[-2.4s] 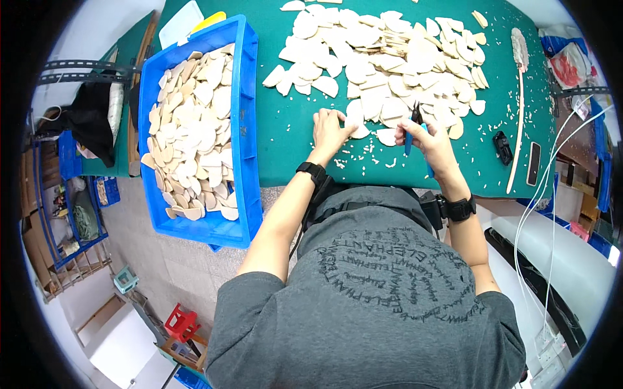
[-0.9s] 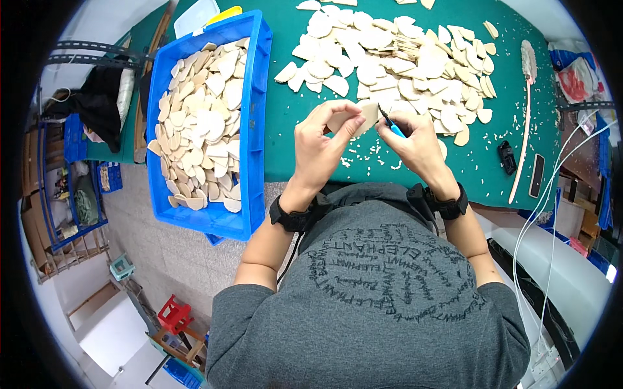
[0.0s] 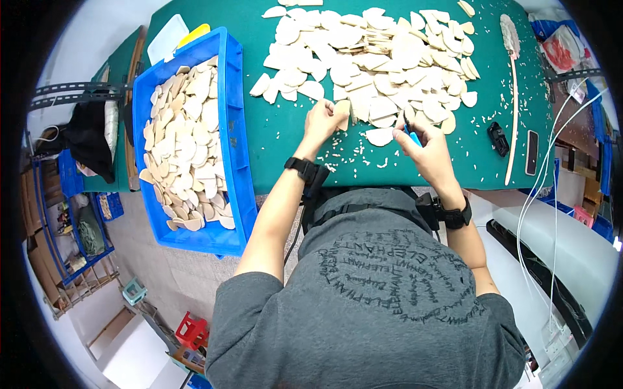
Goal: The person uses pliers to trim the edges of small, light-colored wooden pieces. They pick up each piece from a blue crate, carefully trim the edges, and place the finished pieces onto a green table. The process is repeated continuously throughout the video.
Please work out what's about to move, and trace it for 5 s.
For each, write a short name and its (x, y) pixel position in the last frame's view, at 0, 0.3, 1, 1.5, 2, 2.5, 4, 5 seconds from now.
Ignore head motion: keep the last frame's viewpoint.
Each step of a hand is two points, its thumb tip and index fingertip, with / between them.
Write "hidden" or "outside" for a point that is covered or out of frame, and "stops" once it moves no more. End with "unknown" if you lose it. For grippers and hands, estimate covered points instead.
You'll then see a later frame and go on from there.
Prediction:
blue-handled pliers: (411, 132) (381, 129) (367, 124) (391, 113) (421, 127) (383, 122) (418, 112) (377, 118)
half-round wooden piece: (342, 114) (332, 117) (326, 121) (242, 119) hidden hidden hidden hidden
left hand: (346, 117)/(332, 111) (338, 115)/(330, 106) (337, 119)/(318, 116) (248, 113)/(237, 110) (351, 118)/(347, 101) (346, 124)/(328, 110) (246, 100)/(229, 96) (343, 110)/(327, 94)
right hand: (395, 134)/(398, 133) (367, 134)/(367, 130) (356, 128)/(356, 121) (373, 115)/(374, 116) (405, 127)/(406, 126) (371, 128)/(373, 125) (401, 109)/(400, 111) (364, 123)/(364, 118)

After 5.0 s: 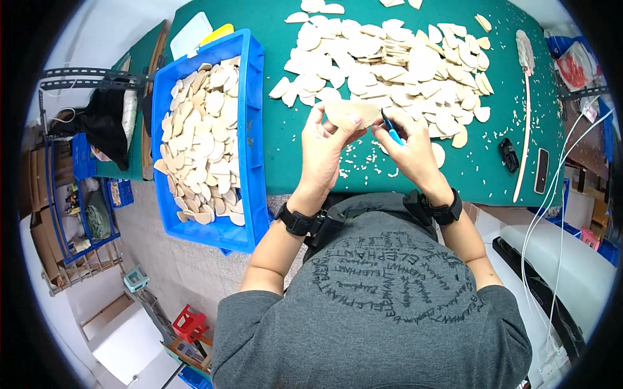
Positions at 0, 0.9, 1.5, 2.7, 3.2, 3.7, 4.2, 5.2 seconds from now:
blue-handled pliers: (389, 127) (386, 128) (424, 119) (404, 125) (396, 126) (393, 126) (394, 126) (437, 106)
half-round wooden piece: (351, 114) (347, 116) (245, 111) hidden hidden hidden hidden hidden
half-round wooden piece: hidden hidden hidden (367, 109) (358, 112) (354, 116) (355, 117) hidden
left hand: (357, 118)/(342, 102) (356, 119)/(340, 106) (245, 115)/(240, 108) (373, 108)/(361, 97) (367, 112)/(356, 101) (363, 116)/(350, 105) (364, 115)/(351, 105) (208, 137)/(189, 133)
right hand: (376, 132)/(376, 126) (370, 130)/(374, 127) (405, 114)/(405, 115) (389, 128)/(392, 117) (383, 127)/(385, 121) (381, 129)/(383, 121) (381, 131)/(383, 125) (424, 98)/(419, 101)

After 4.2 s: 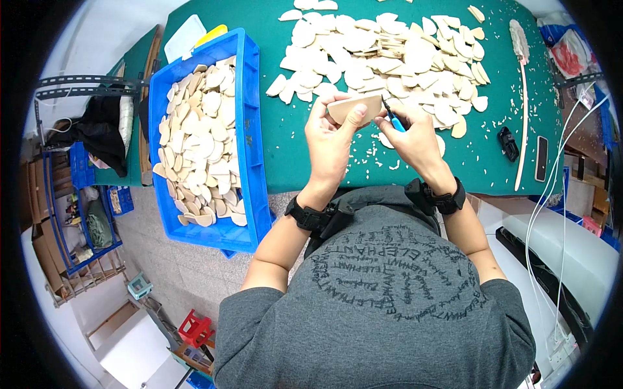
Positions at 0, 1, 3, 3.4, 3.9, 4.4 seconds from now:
blue-handled pliers: (393, 118) (435, 96) (397, 120) (425, 110) (453, 133) (422, 129)
half-round wooden piece: hidden hidden (358, 113) (278, 107) hidden hidden
half-round wooden piece: (386, 140) (386, 140) (386, 140) (386, 140) (393, 145) (388, 121)
left hand: (364, 106)/(350, 97) (206, 137)/(187, 134) (357, 119)/(348, 102) (282, 112)/(271, 101) (393, 146)/(385, 134) (387, 117)/(380, 107)
right hand: (380, 123)/(382, 117) (422, 88)/(417, 91) (387, 123)/(389, 119) (408, 110)/(409, 113) (440, 131)/(439, 131) (411, 132)/(410, 127)

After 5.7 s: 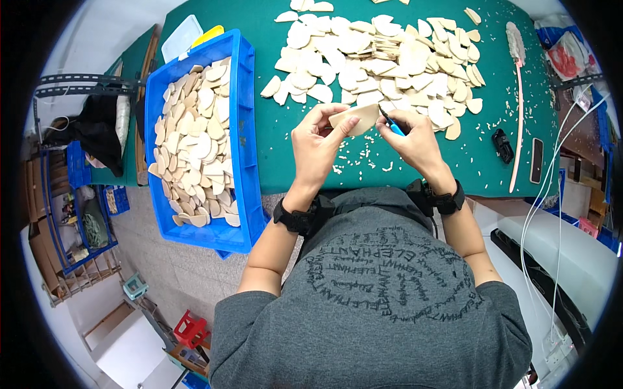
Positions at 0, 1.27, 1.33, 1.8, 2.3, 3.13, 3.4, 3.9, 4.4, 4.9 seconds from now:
blue-handled pliers: (391, 124) (425, 130) (415, 128) (392, 119) (386, 118) (405, 108) (377, 98) (343, 105) (373, 127) (390, 129)
half-round wooden piece: hidden (362, 100) (365, 100) (355, 110) (347, 111) (244, 120) (334, 123) (300, 137) hidden hidden
left hand: (355, 118)/(347, 109) (366, 102)/(360, 91) (366, 102)/(361, 91) (354, 112)/(349, 99) (350, 115)/(342, 100) (239, 128)/(240, 118) (325, 121)/(334, 113) (289, 135)/(300, 123) (299, 87)/(282, 70) (317, 114)/(308, 112)
right hand: (382, 128)/(382, 122) (415, 130)/(416, 128) (405, 128)/(406, 124) (381, 120)/(380, 114) (376, 122)/(376, 117) (385, 113)/(384, 109) (356, 120)/(350, 106) (326, 113)/(317, 116) (357, 126)/(355, 125) (375, 132)/(375, 131)

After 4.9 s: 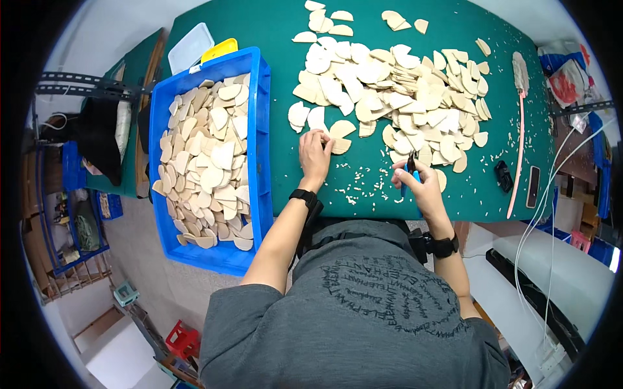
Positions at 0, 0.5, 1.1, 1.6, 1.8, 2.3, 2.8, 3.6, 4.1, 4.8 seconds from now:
blue-handled pliers: (411, 168) (399, 170) (359, 194) (344, 181) (345, 179) (363, 169) (368, 162) (393, 152) (395, 158) (378, 148)
half-round wooden piece: (339, 146) (347, 162) (336, 166) (299, 184) (299, 183) (321, 175) (331, 168) hidden hidden hidden
half-round wooden piece: (342, 128) (342, 128) (342, 128) (342, 128) (342, 128) (342, 128) (342, 128) (342, 128) (352, 127) (344, 142)
left hand: (333, 142)/(325, 140) (350, 163)/(341, 155) (340, 172)/(338, 148) (303, 186)/(309, 169) (304, 184)/(308, 167) (328, 176)/(329, 159) (338, 168)/(336, 151) (298, 138)/(284, 122) (349, 127)/(346, 124) (347, 145)/(338, 139)
right hand: (397, 171)/(395, 169) (385, 174)/(383, 170) (353, 191)/(351, 173) (331, 186)/(335, 172) (333, 185)/(336, 169) (352, 175)/(351, 163) (361, 168)/(360, 160) (379, 157)/(382, 155) (383, 161)/(382, 159) (367, 152)/(369, 148)

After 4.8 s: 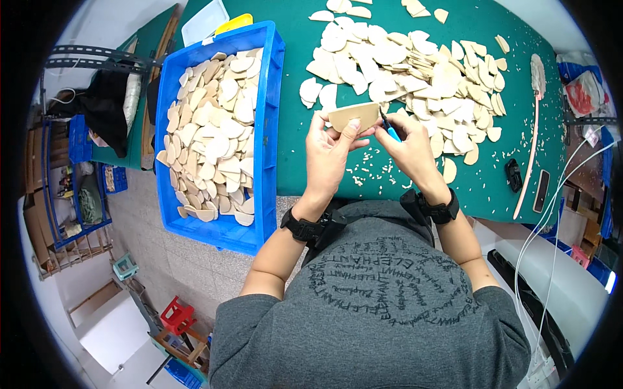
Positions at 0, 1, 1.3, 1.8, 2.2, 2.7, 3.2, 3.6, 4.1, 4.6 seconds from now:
blue-handled pliers: (388, 127) (396, 125) (397, 135) (383, 135) (379, 132) (376, 130) (379, 125) (394, 128) (382, 130) (382, 133)
half-round wooden piece: (353, 117) (226, 114) hidden hidden hidden hidden hidden hidden hidden hidden
half-round wooden piece: (329, 113) (329, 113) (333, 118) (344, 120) (339, 118) (338, 119) (305, 116) hidden hidden hidden
half-round wooden piece: hidden hidden hidden hidden hidden hidden hidden (305, 94) (333, 112) (349, 127)
left hand: (356, 119)/(347, 114) (225, 117)/(229, 109) (340, 123)/(321, 108) (345, 117)/(342, 107) (339, 117)/(338, 108) (339, 117)/(336, 108) (304, 115)/(300, 106) (313, 92)/(293, 79) (342, 111)/(344, 109) (348, 129)/(346, 119)
right hand: (377, 130)/(379, 126) (381, 126)/(383, 128) (383, 137)/(385, 135) (370, 136)/(375, 129) (366, 133)/(370, 126) (363, 131)/(367, 127) (364, 127)/(367, 128) (379, 129)/(383, 130) (366, 131)/(368, 129) (368, 136)/(368, 129)

